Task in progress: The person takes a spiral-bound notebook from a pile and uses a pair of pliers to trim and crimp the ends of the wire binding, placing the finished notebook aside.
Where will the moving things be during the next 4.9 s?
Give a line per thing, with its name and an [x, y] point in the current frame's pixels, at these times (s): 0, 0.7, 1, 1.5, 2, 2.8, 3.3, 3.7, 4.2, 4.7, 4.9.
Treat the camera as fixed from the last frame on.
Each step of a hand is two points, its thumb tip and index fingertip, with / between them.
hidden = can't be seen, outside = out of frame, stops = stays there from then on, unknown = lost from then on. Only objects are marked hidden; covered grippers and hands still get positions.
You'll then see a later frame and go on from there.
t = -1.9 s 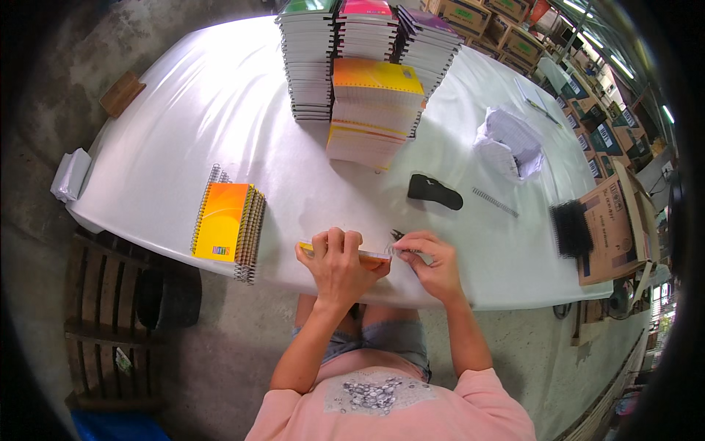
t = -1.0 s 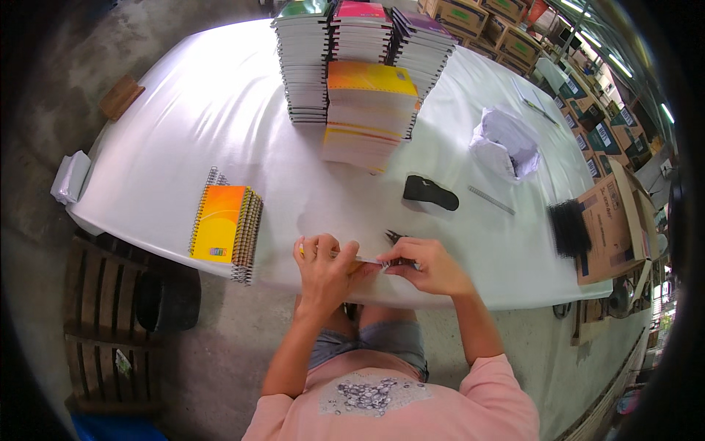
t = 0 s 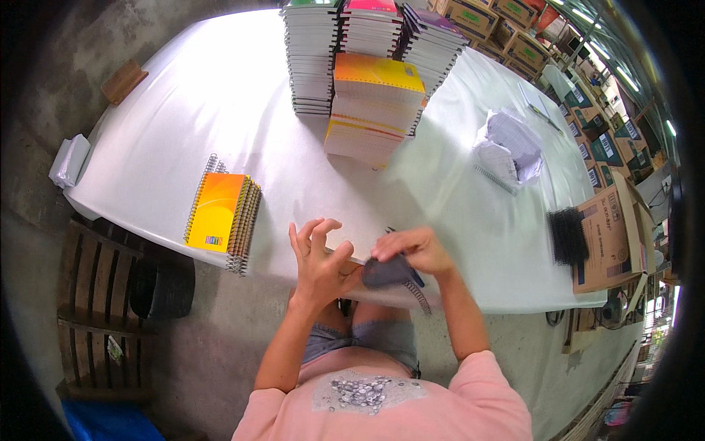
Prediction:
blue-handled pliers: [414, 273] [414, 273] [414, 273] [414, 273] [404, 254] [345, 283] [396, 245] stops
black rubber pad: [388, 271] [362, 239] [390, 253] [332, 246] [423, 187] stops
yellow-orange notebook: [348, 268] [341, 258] [347, 258] [355, 262] [332, 231] [324, 226] [298, 227] [205, 262] [222, 210] [215, 210] [215, 210]
wire spiral coil: [412, 289] [381, 270] [379, 266] [368, 261] [341, 222] [336, 216] [299, 205] [203, 250] [244, 226] [236, 223] [236, 223]
left hand: [366, 270]/[346, 255] [360, 272]/[331, 249] [358, 255]/[314, 231] [360, 261]/[315, 230] [320, 240]/[289, 226] [320, 248]/[285, 226] [257, 242]/[239, 229] [201, 269]/[182, 244] [195, 231]/[196, 216] [179, 241]/[175, 228] [167, 259]/[142, 250]
right hand: [402, 267]/[391, 264] [385, 259]/[365, 251] [383, 252]/[366, 242] [355, 241]/[336, 231] [396, 279]/[412, 247] [340, 298]/[338, 263] [393, 257]/[408, 230] [227, 246]/[181, 202] [243, 182]/[253, 171] [426, 70]/[459, 59] [412, 87]/[420, 88]

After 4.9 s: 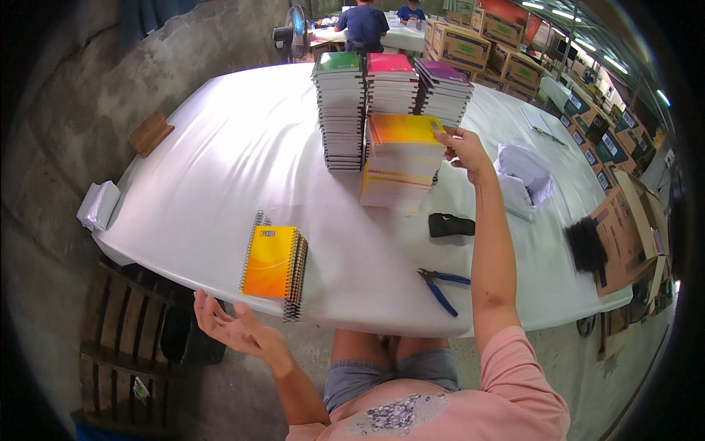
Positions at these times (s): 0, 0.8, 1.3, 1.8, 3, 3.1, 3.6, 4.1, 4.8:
blue-handled pliers: [437, 284] [437, 284] [437, 284] [437, 284] [458, 274] [470, 271] [478, 260] stops
black rubber pad: [451, 226] [451, 226] [451, 226] [451, 226] [451, 226] [451, 226] [454, 289] [423, 286] [400, 268]
yellow-orange notebook: [405, 130] [389, 288] [389, 294] [390, 293] [391, 297] [392, 296] [398, 298] [399, 301] [398, 295]
wire spiral coil: [518, 213] [508, 208] [461, 264] [442, 280] [452, 309] [448, 303] [451, 302] [441, 300] [414, 291]
left hand: [233, 304]/[206, 295] [380, 292]/[385, 281] [413, 289]/[390, 286] [412, 290]/[389, 285] [414, 307]/[391, 292] [415, 308]/[391, 292] [417, 306]/[388, 291] [414, 305]/[388, 289] [409, 295]/[364, 267]
right hand: [434, 137]/[440, 135] [503, 212]/[504, 198] [448, 270]/[443, 261] [428, 291]/[424, 281] [459, 288]/[453, 275] [473, 272]/[467, 261] [454, 296]/[452, 292] [441, 286]/[420, 280] [419, 276]/[399, 259]

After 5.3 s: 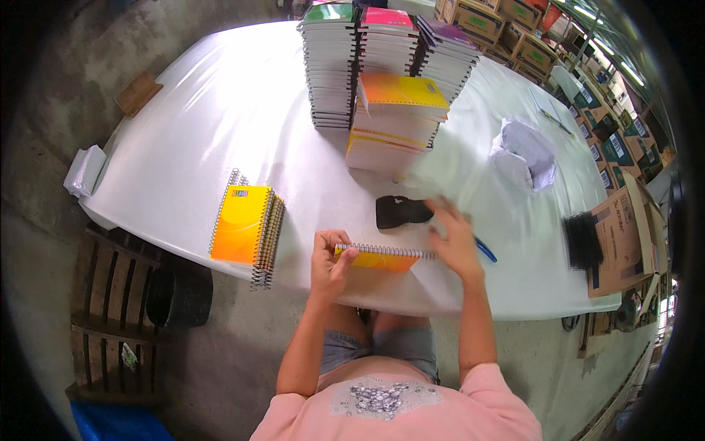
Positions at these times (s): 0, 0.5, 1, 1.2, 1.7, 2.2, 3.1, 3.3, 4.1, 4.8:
blue-handled pliers: [484, 249] [406, 281] [373, 299] [392, 288] [456, 260] stops
yellow-orange notebook: [378, 259] [355, 253] [368, 237] [356, 240] [289, 282] [239, 224] stops
yellow-orange notebook: [403, 90] [403, 90] [403, 90] [403, 90] [403, 90] [403, 90] [403, 90] [403, 90] [407, 94] [417, 265]
wire spiral coil: [386, 250] [369, 240] [373, 234] [360, 223] [276, 253] [217, 212] stops
small white paper slip: hidden hidden hidden [351, 260] [348, 262] [344, 265] [366, 272] [388, 271] hidden hidden
left hand: [362, 252]/[334, 242] [362, 255]/[311, 227] [360, 264]/[318, 243] [333, 255]/[292, 247] [265, 288]/[237, 275] [216, 243]/[210, 238] [285, 261]/[259, 255] [348, 258]/[347, 250] [392, 113]/[392, 93] [384, 261]/[407, 258]
right hand: [433, 231]/[431, 199] [396, 298]/[398, 270] [377, 308]/[370, 279] [386, 298]/[382, 270] [341, 251]/[339, 209] [250, 191]/[250, 183] [368, 285]/[362, 271] [393, 285]/[384, 266] [409, 284]/[405, 276] [424, 252]/[409, 187]

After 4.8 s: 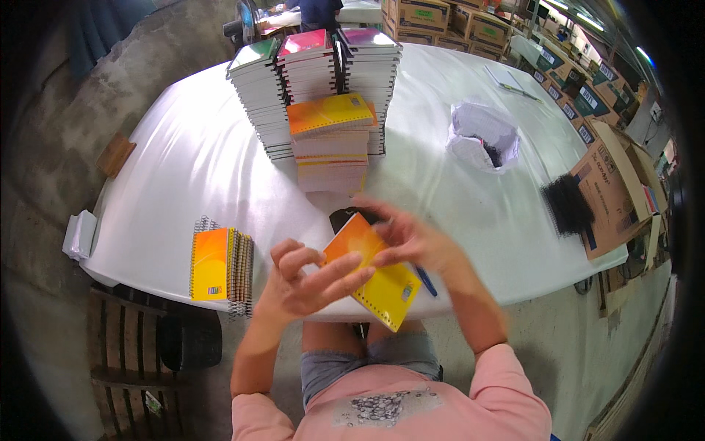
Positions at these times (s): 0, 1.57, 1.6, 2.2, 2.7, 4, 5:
black rubber pad: [348, 216] [348, 216] [348, 216] [348, 216] [348, 216] [406, 282] [341, 273]
yellow-orange notebook: [374, 273] [352, 284] [344, 286] [357, 285] [363, 285] [362, 293] [364, 286]
wire spiral coil: hidden hidden hidden [395, 285] [394, 285] [400, 295] [378, 284]
bunch of black spiral coils: hidden [509, 217] [495, 196] [504, 216] stops
left hand: [343, 275]/[360, 269] [367, 282]/[344, 276] [366, 283]/[342, 276] [377, 285]/[353, 277] [387, 283]/[353, 271] [377, 294]/[353, 275] [370, 288]/[321, 260]
right hand: [380, 259]/[358, 200] [511, 202]/[509, 181] [501, 202]/[500, 179] [388, 289]/[381, 279] [387, 290]/[378, 277] [402, 285]/[386, 280] [364, 267]/[340, 262]

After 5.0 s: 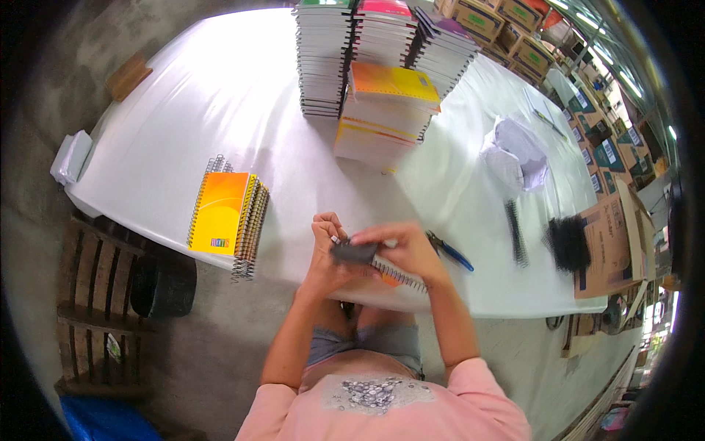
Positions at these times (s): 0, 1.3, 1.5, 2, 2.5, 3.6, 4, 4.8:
blue-handled pliers: [446, 249] [367, 298] [399, 271] [444, 264] stops
black rubber pad: [356, 251] [434, 205] stops
yellow-orange notebook: [374, 270] [358, 225] [348, 231] [254, 276] [233, 206] [224, 210] stops
yellow-orange notebook: [393, 83] [393, 83] [393, 83] [393, 83] [393, 83] [391, 83] [394, 83] [342, 240]
wire spiral coil: [391, 271] [370, 222] [351, 220] [259, 265] [254, 221] [246, 225] stops
bunch of black spiral coils: [515, 232] [515, 232] [515, 232] [515, 232] [515, 232] [515, 232] [515, 232] [533, 254]
left hand: [380, 273]/[337, 233] [351, 256]/[315, 239] [324, 242]/[278, 228] [244, 287]/[211, 268] [195, 229]/[200, 213] [137, 282]/[129, 262] [249, 251]/[236, 242] [329, 234]/[338, 226]
right hand: [380, 251]/[358, 240] [375, 306]/[366, 277] [388, 283]/[392, 252] [296, 240]/[284, 174] [243, 186]/[246, 165] [405, 90]/[434, 81] [414, 94]/[434, 92] [496, 222]/[521, 209]

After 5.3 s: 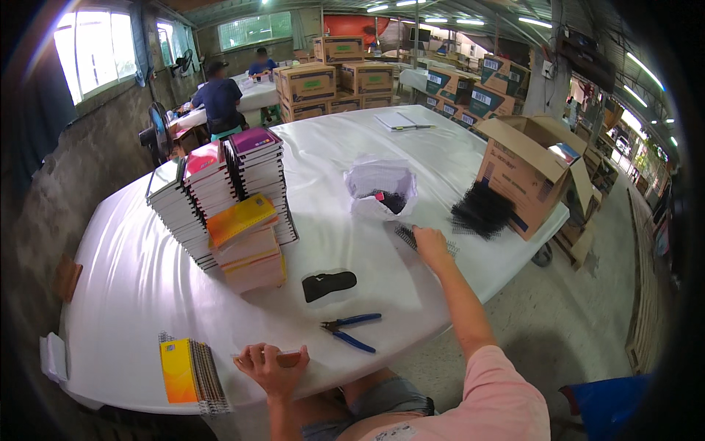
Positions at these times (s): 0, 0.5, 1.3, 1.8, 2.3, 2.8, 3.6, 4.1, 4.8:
black rubber pad: [328, 284] [328, 284] [328, 284] [328, 284] [328, 284] [320, 284] [322, 349] [291, 368] [261, 351]
yellow-orange notebook: [282, 358] [281, 360] [286, 355] [286, 355] [285, 355] [285, 361] [281, 360] [261, 361] [290, 362]
wire spiral coil: hidden [439, 228] [318, 336] [312, 342] [311, 345] [340, 350] [335, 353] [334, 354] [306, 353]
left hand: [300, 352]/[277, 351] [303, 352]/[280, 354] [307, 345]/[284, 350] [309, 346]/[284, 350] [310, 347]/[280, 348] [309, 355]/[280, 354] [305, 359]/[272, 353] [282, 347]/[247, 344] [301, 360]/[254, 339]
right hand: [421, 238]/[417, 232] [424, 232]/[416, 224] [317, 340]/[304, 335] [315, 341]/[305, 343] [305, 342]/[296, 332] [332, 291]/[321, 278] [321, 346]/[310, 344] [301, 356]/[283, 359] [284, 343]/[263, 344]

